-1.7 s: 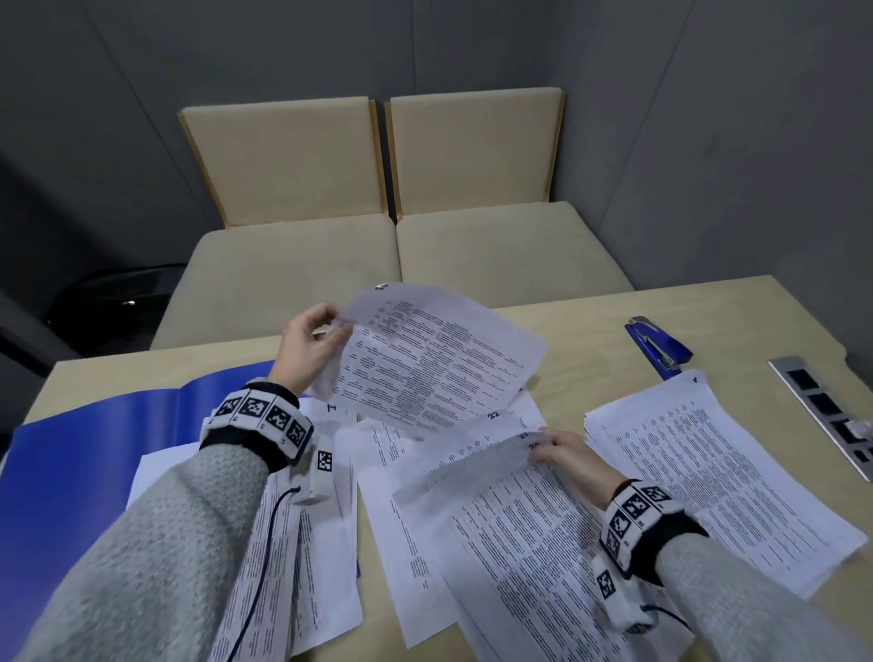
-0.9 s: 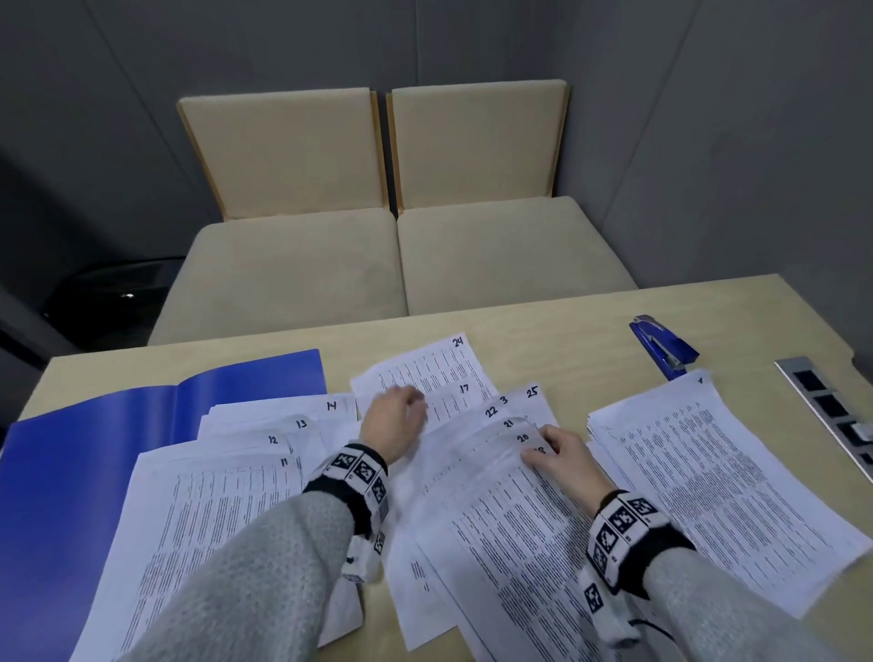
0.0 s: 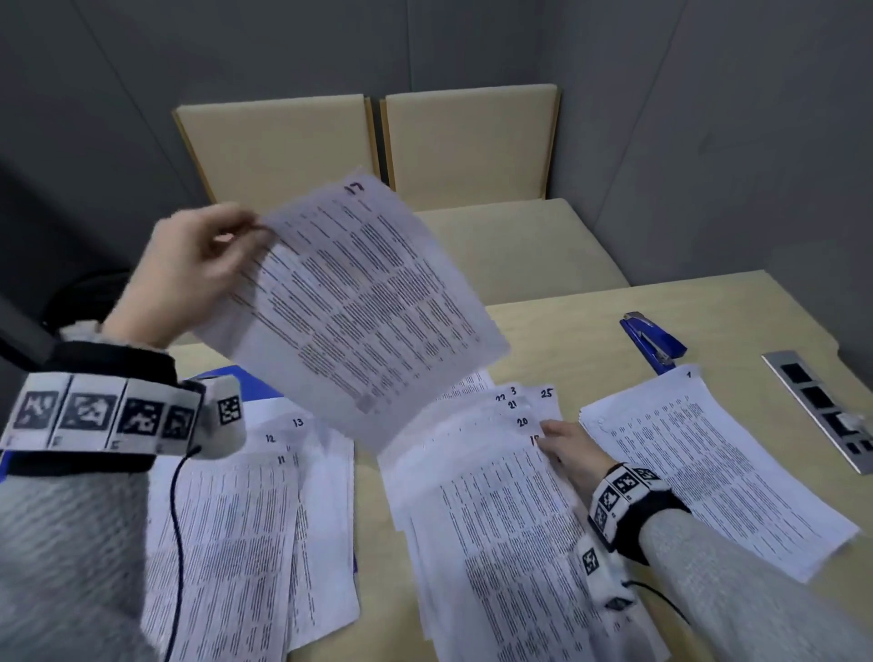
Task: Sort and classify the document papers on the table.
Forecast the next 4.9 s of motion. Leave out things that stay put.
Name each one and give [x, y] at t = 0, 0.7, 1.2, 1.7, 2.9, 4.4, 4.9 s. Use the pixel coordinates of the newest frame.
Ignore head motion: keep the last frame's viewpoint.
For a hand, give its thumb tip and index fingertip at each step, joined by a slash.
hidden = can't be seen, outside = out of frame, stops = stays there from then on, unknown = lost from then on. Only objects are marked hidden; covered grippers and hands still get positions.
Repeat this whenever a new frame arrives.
printed sheet numbered 24: [420, 367] [420, 367] [420, 367] [426, 376] [465, 375] [350, 335] hidden
printed sheet numbered 17: [355, 311] [494, 537] [496, 538] [494, 538] [485, 529] [496, 569] [514, 514]
paper stack numbered up to 25: [511, 525] [504, 511] [504, 510] [503, 510] [486, 510] [496, 548] [506, 506]
left hand: [271, 235]/[270, 242] [466, 443]/[464, 426] [465, 446]/[463, 429] [463, 403]/[448, 378] [413, 407]/[407, 406] [284, 352]/[286, 352] [404, 438]/[408, 445]
right hand: [543, 446]/[530, 436] [539, 450]/[534, 449] [533, 447]/[539, 446] [529, 447]/[537, 447] [521, 469]/[511, 450] [546, 465]/[547, 468] [579, 466]/[573, 457]

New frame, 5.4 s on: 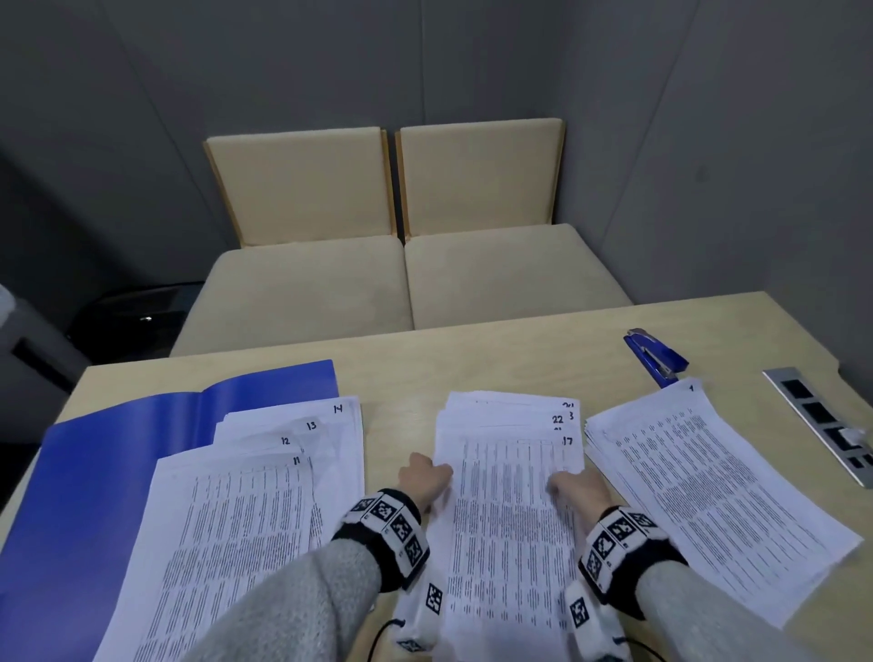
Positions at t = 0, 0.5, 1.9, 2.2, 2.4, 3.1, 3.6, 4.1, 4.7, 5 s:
printed sheet numbered 17: [507, 532] [498, 518] [502, 488] [502, 488] [502, 488] [502, 488] [502, 488] [502, 488] hidden hidden
paper stack numbered up to 25: [507, 519] [494, 506] [496, 480] stops
paper stack topped by page 11: [232, 530] [268, 534] [295, 565] [298, 549] [300, 536] [297, 529] [311, 528] [326, 513] [493, 524] [491, 536]
left hand: [443, 474]/[426, 466] [285, 448]/[285, 389] [301, 472]/[298, 450] [299, 470]/[302, 443] [305, 466]/[308, 433] [299, 454]/[299, 438] [241, 445]/[202, 438] [246, 452]/[218, 451] [409, 431]/[383, 443] [415, 441]/[406, 438]
right hand: [557, 493]/[562, 488] [546, 472]/[542, 455] [404, 476]/[428, 428] [356, 504]/[386, 461] [335, 515]/[378, 462] [342, 493]/[369, 467] [361, 494]/[370, 477] [361, 475]/[363, 441] [522, 501]/[514, 475] [528, 482]/[535, 465]

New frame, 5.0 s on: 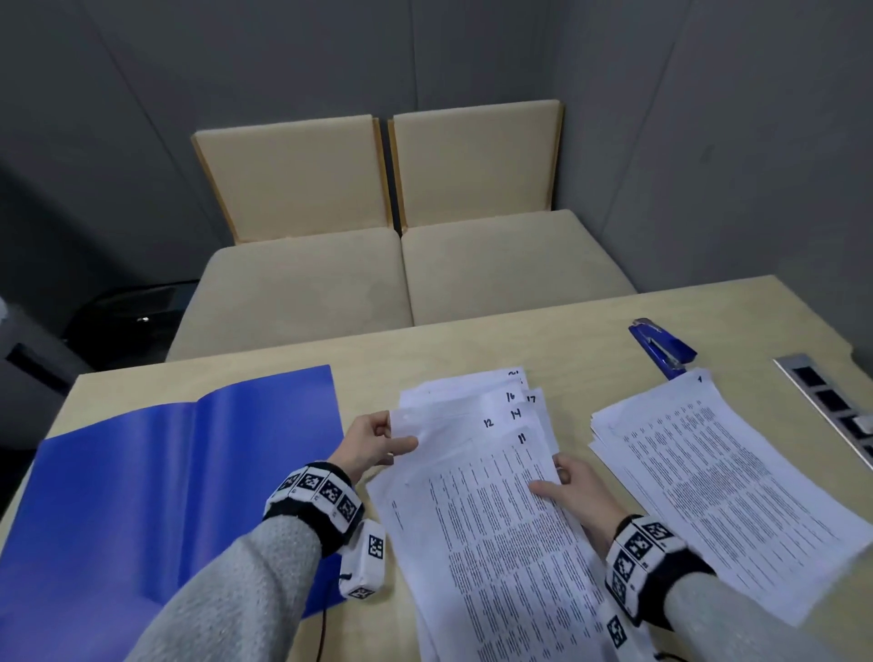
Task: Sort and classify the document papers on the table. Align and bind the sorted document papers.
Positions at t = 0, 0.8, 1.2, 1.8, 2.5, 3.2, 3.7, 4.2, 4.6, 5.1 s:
paper stack topped by page 11: [498, 539] [514, 542] [533, 529] [504, 482] [504, 482] hidden hidden hidden hidden hidden
paper stack topped by page 1: [723, 487] [723, 487] [727, 476] [685, 498] [566, 476] [492, 475] [480, 436] [489, 285] [454, 373] [455, 381]
left hand: [416, 444]/[407, 441] [407, 423]/[410, 430] [468, 423]/[455, 399] [654, 480]/[630, 484] [528, 473]/[519, 485] [433, 493]/[408, 493] [421, 446]/[400, 439] [419, 312]/[394, 290] [404, 377]/[378, 346] [395, 374]/[360, 350]
right hand: [534, 482]/[541, 464] [554, 476]/[554, 475] [598, 442]/[609, 433] [755, 481]/[797, 483] [652, 467]/[650, 466] [550, 478]/[583, 475] [532, 467]/[528, 429] [523, 333]/[538, 300] [507, 358]/[512, 328] [521, 326]/[540, 308]

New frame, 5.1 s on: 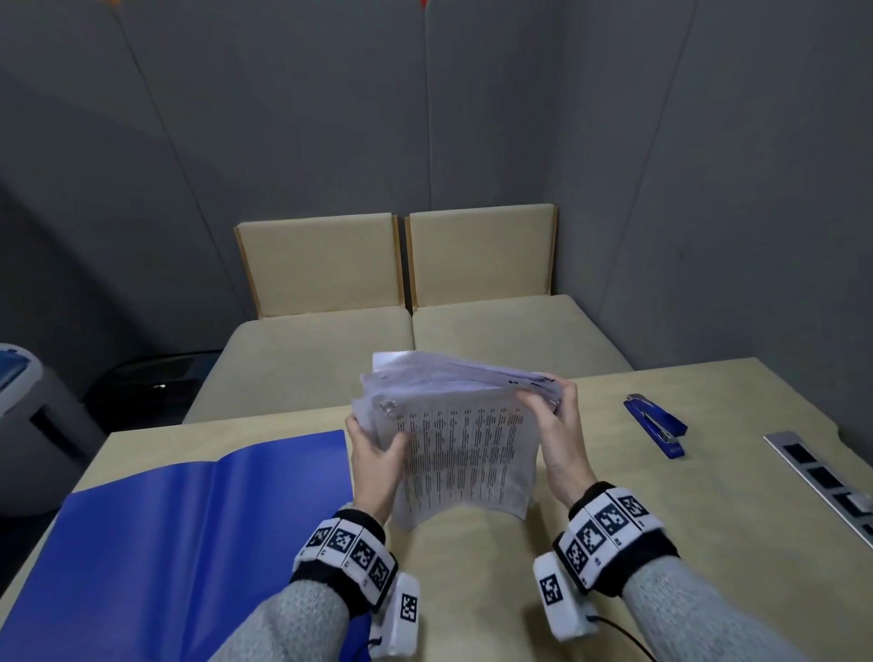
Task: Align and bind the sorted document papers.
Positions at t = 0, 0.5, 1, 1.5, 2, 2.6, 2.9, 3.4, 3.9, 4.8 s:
paper stack topped by page 1: [461, 444] [464, 437] [490, 456] [485, 472] [480, 459] [481, 454] [483, 453] [485, 452] [494, 456] [486, 435]
left hand: [408, 432]/[378, 411] [408, 410]/[406, 392] [427, 419]/[418, 411] [411, 465]/[403, 439] [408, 453]/[379, 423] [409, 436]/[413, 394] [408, 432]/[412, 400] [409, 425]/[411, 398] [523, 430]/[533, 397] [439, 407]/[431, 379]
right hand: [518, 392]/[534, 377] [524, 405]/[568, 350] [540, 424]/[539, 420] [549, 483]/[552, 451] [556, 439]/[580, 412] [560, 435]/[570, 401] [565, 430]/[565, 406] [572, 430]/[564, 398] [570, 434]/[560, 420] [533, 397]/[524, 391]

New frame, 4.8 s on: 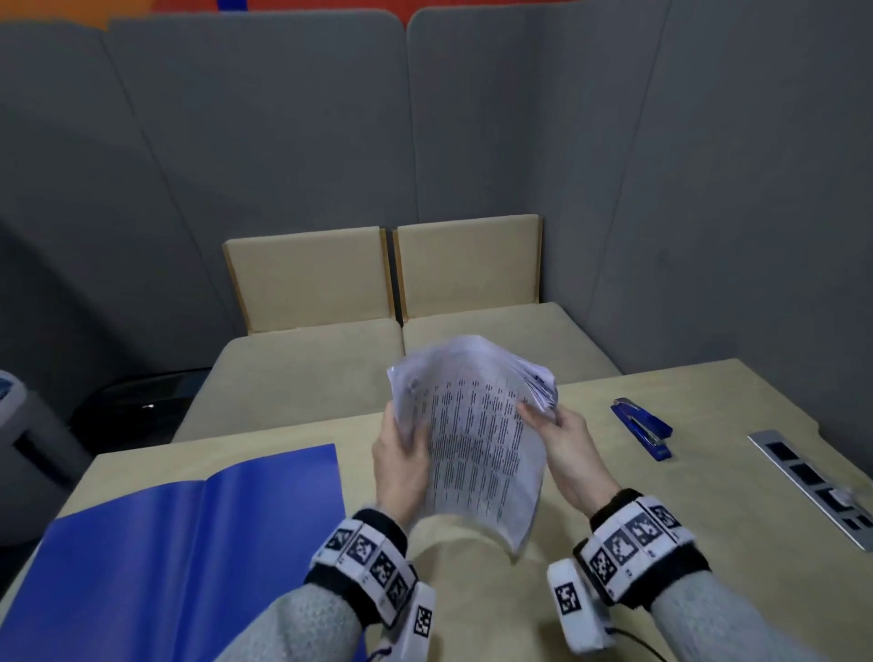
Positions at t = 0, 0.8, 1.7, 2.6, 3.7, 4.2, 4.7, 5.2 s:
paper stack topped by page 1: [473, 444] [468, 455] [470, 456] [468, 452] [461, 466] [464, 448] stops
left hand: [426, 417]/[417, 390] [417, 435]/[383, 388] [410, 434]/[433, 381] [409, 420]/[403, 411] [404, 429]/[409, 412] [410, 433]/[407, 433] [403, 422]/[405, 374] [398, 412]/[402, 386]
right hand: [518, 404]/[510, 398] [533, 419]/[505, 371] [534, 416]/[508, 371] [507, 412]/[519, 398] [519, 400]/[514, 386] [500, 412]/[511, 392] [519, 410]/[527, 401] [527, 405]/[523, 388]

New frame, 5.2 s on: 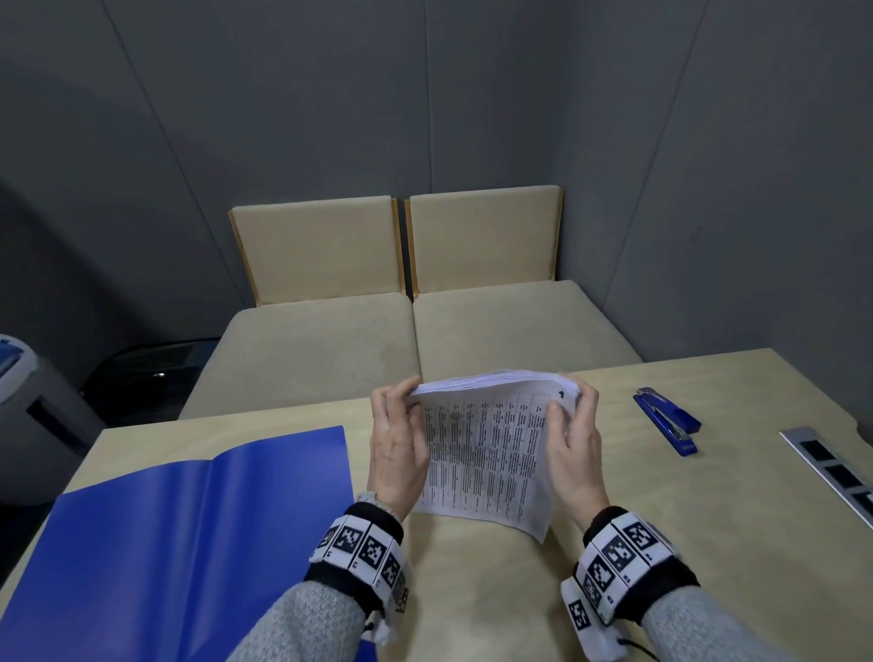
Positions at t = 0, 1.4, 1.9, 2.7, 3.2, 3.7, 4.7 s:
paper stack topped by page 1: [488, 450] [495, 457] [489, 510] [486, 574] [488, 574] [494, 566] [481, 557]
blue stapler: [666, 419] [666, 419] [666, 419] [666, 419] [666, 419] [666, 419] [469, 422]
left hand: [411, 404]/[417, 376] [425, 413]/[423, 407] [407, 416]/[403, 401] [408, 494]/[400, 479] [411, 471]/[407, 481] [414, 474]/[411, 478] [419, 473]/[416, 475]
right hand: [553, 401]/[551, 383] [557, 404]/[554, 403] [539, 409]/[531, 393] [513, 460]/[505, 463] [518, 462]/[510, 464] [564, 425]/[565, 417] [464, 410]/[467, 413]

